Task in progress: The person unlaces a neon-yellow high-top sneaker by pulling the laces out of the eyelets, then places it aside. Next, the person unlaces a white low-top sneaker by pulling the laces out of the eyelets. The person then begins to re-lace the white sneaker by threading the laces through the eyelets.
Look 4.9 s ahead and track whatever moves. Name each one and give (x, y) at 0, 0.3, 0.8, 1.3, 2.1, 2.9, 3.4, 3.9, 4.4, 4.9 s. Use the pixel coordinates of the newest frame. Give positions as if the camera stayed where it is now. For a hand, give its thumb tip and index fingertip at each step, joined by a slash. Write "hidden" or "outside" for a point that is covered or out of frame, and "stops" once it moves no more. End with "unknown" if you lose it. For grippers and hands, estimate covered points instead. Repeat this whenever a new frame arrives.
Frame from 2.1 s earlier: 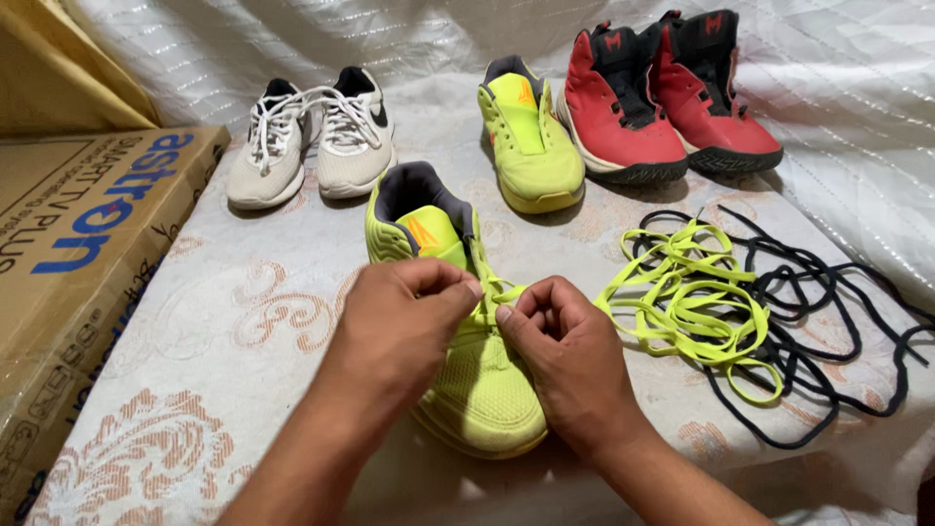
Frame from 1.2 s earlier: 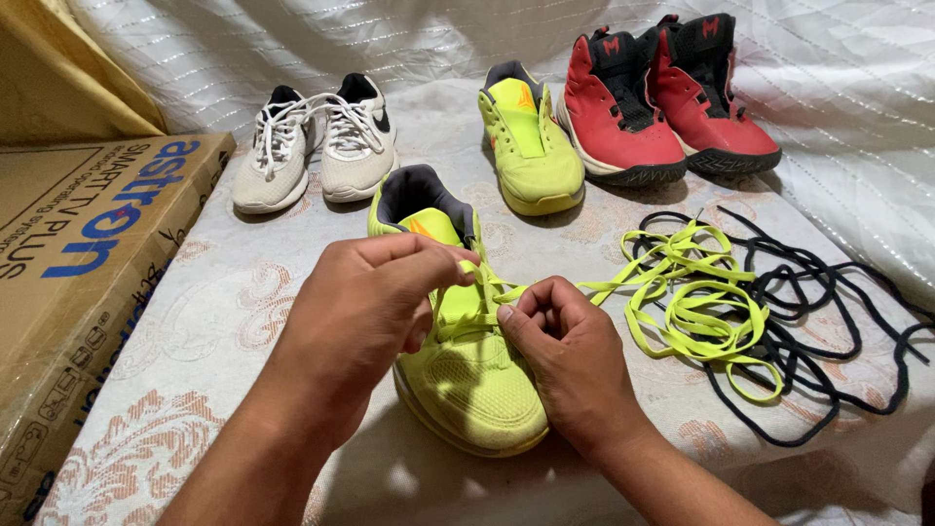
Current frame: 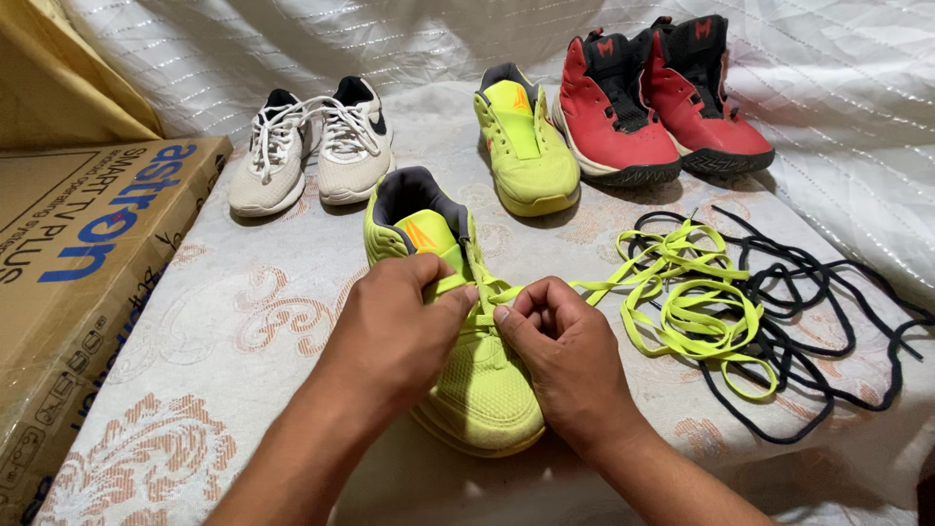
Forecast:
neon-yellow shoelace: (482, 297) (480, 296) (470, 304) (476, 305) (470, 298) (469, 295) (465, 307) (477, 300) (462, 310) (480, 299)
left hand: (479, 286)/(459, 302) (481, 266)/(482, 288) (449, 274)/(427, 279) (453, 325)/(444, 333) (427, 339)/(437, 328) (420, 342)/(434, 336) (421, 311)/(431, 324) (449, 294)/(446, 324) (425, 255)/(418, 288) (464, 296)/(449, 304)
right hand: (500, 312)/(512, 326) (500, 311)/(511, 325) (499, 311)/(511, 327) outside (646, 494)/(676, 498) (595, 497)/(632, 518) (527, 338)/(552, 370) (511, 299)/(519, 325) (516, 301)/(524, 330) (519, 304)/(527, 330)

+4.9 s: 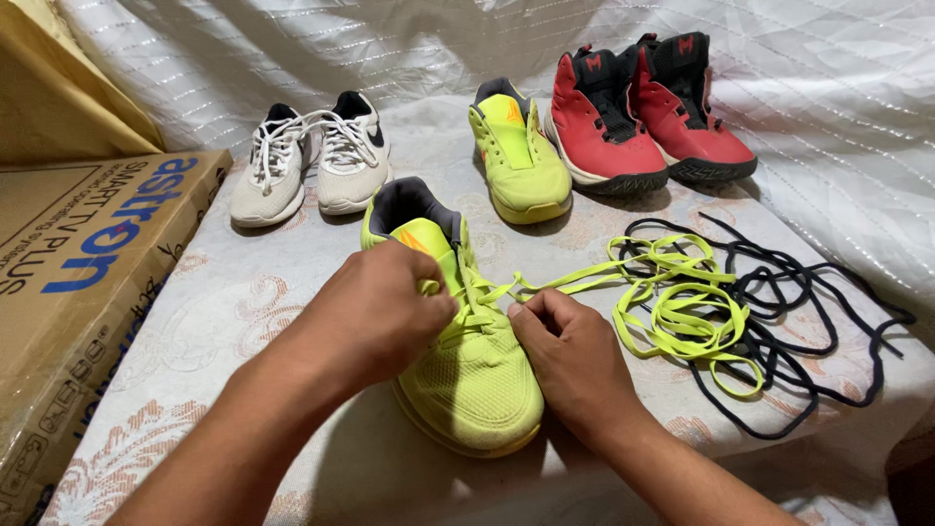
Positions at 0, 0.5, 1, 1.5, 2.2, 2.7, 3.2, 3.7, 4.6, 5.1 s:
neon-yellow shoelace: (475, 304) (464, 303) (468, 307) (462, 308) (457, 314) (454, 322) (426, 321) (431, 330) (486, 306) (484, 309)
left hand: (459, 301)/(444, 309) (452, 234)/(453, 261) (446, 310)/(414, 320) (448, 232)/(443, 285) (441, 305)/(425, 332) (392, 222)/(396, 235) (246, 228)/(254, 247) (347, 291)/(335, 284) (473, 305)/(466, 316) (468, 317)/(464, 317)

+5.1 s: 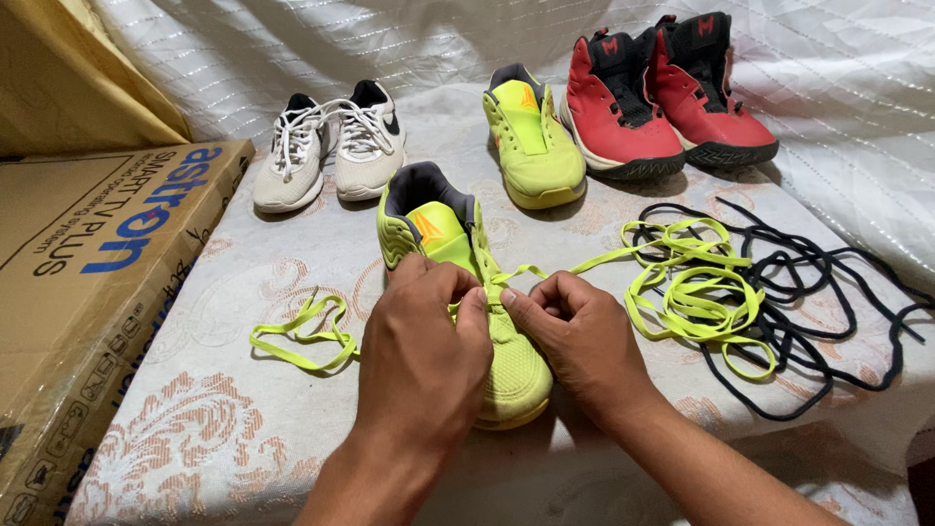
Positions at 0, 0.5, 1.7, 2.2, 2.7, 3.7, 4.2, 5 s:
neon-yellow sneaker: (476, 289) (465, 290) (480, 314) (475, 299) (479, 338) (481, 324) (477, 315) (477, 315)
neon-yellow shoelace: (494, 289) (486, 304) (498, 281) (492, 292) (478, 285) (483, 272) (491, 293) (490, 296)
left hand: (477, 295)/(474, 295) (473, 312)/(472, 312) (489, 272)/(493, 304) (482, 315)/(450, 326) (523, 294)/(501, 316) (523, 271)/(515, 297) (507, 244)/(495, 270) (517, 260)/(515, 276)

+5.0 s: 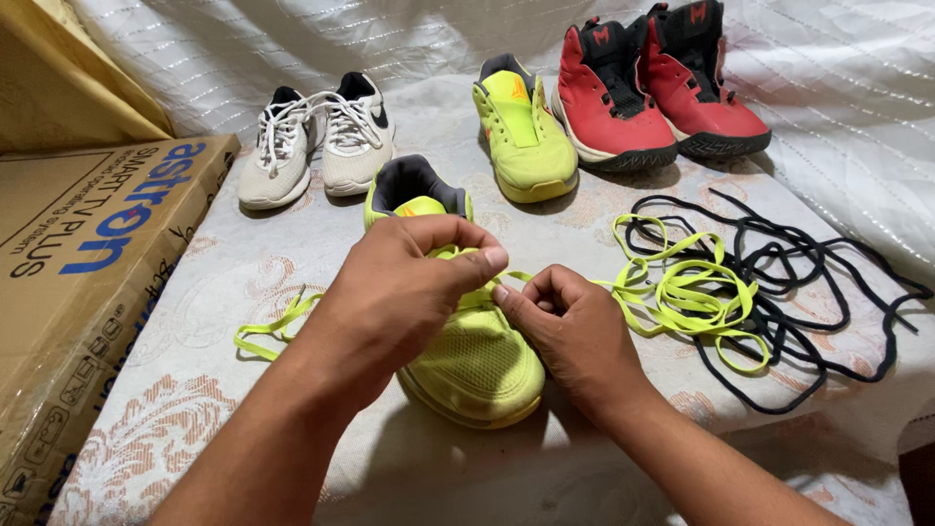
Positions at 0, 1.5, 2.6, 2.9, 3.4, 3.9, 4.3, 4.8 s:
neon-yellow sneaker: (465, 313) (463, 315) (462, 293) (452, 287) (462, 308) (444, 304) (447, 303) (414, 283)
neon-yellow shoelace: (476, 294) (479, 288) (473, 286) (448, 264) (448, 278) (338, 310) (312, 359) (250, 359)
left hand: (500, 258)/(500, 274) (481, 281)/(464, 298) (448, 326)/(435, 318) (497, 272)/(487, 284) (465, 260)/(460, 284) (287, 250)/(292, 268) (236, 333)/(212, 342) (403, 317)/(386, 337)
right hand: (503, 295)/(521, 315) (498, 296)/(519, 318) (498, 296)/(519, 318) (495, 297)/(517, 320) (494, 299)/(511, 319) (490, 302)/(508, 325) (492, 299)/(511, 320) (416, 289)/(422, 264)

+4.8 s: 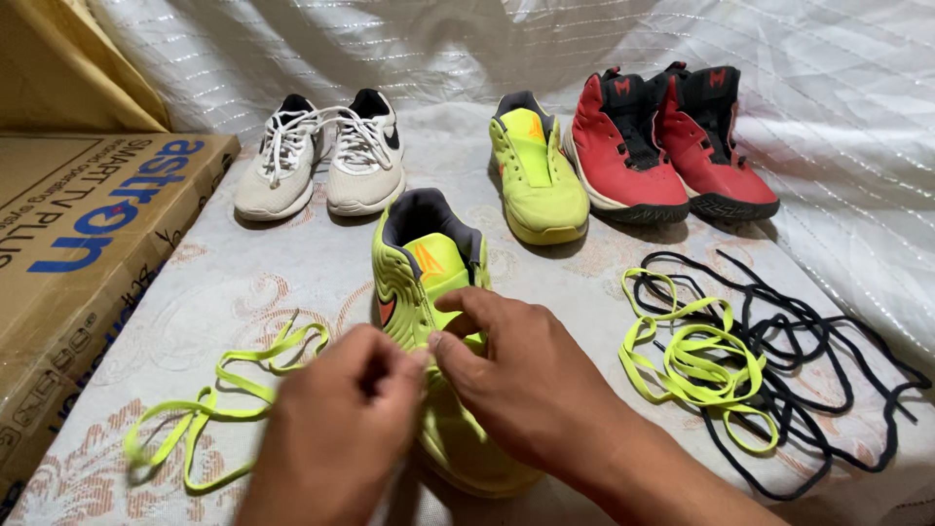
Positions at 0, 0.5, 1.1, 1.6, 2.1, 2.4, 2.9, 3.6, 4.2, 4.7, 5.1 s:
neon-yellow shoelace: (248, 394) (277, 393) (264, 399) (267, 396) (270, 394) (270, 396) (279, 399) stops
left hand: (417, 360)/(394, 378) (446, 366)/(399, 382) (447, 354)/(396, 357) (448, 355)/(397, 356) (444, 363)/(394, 353) (441, 364)/(399, 355) (442, 355)/(400, 355) (443, 357)/(399, 356) (447, 361)/(401, 357) (445, 356)/(400, 355) (438, 357)/(400, 358)
right hand: (438, 336)/(442, 306) (444, 309)/(450, 328) (445, 347)/(466, 350) (453, 347)/(473, 344) (431, 310)/(425, 335) (430, 299)/(428, 330) (489, 269)/(480, 288) (464, 350)/(474, 336) (428, 286)/(425, 318) (448, 356)/(480, 345) (439, 331)/(460, 341)

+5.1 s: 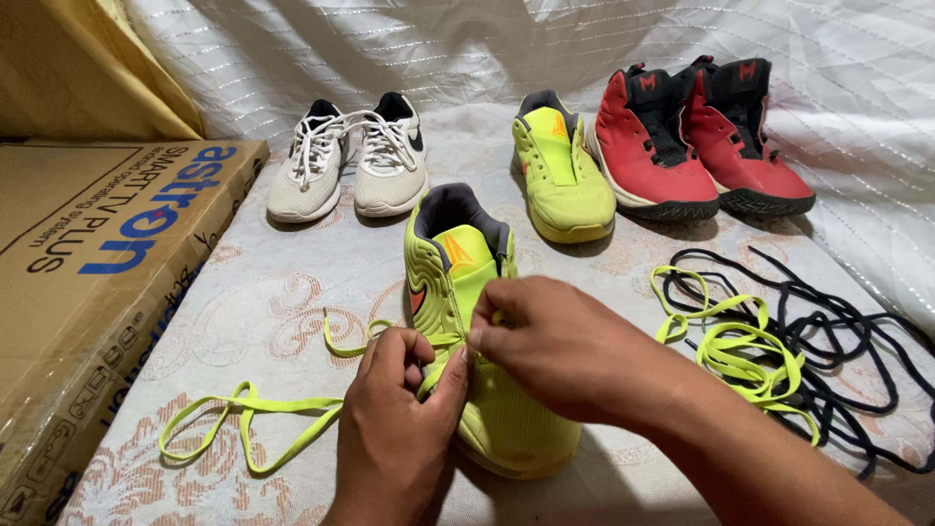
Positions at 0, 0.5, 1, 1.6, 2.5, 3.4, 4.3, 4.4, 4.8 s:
neon-yellow sneaker: (465, 324) (469, 331) (482, 335) (482, 336) (472, 329) (482, 334) stops
neon-yellow shoelace: (304, 405) (300, 410) (295, 417) (292, 416) (291, 410) (291, 417) (344, 367) (289, 335) (282, 318)
left hand: (464, 358)/(425, 360) (465, 359)/(427, 353) (466, 360)/(426, 362) (462, 355)/(426, 366) (468, 356)/(426, 366) (463, 359)/(424, 363) (343, 392)/(346, 383) (292, 339)/(293, 342) (271, 284)/(253, 255)
right hand: (465, 333)/(486, 343) (473, 284)/(465, 302) (476, 295)/(494, 322) (485, 299)/(479, 314) (490, 345)/(498, 315) (533, 224)/(546, 247) (504, 364)/(551, 345) (503, 363)/(556, 349) (500, 359)/(550, 376)

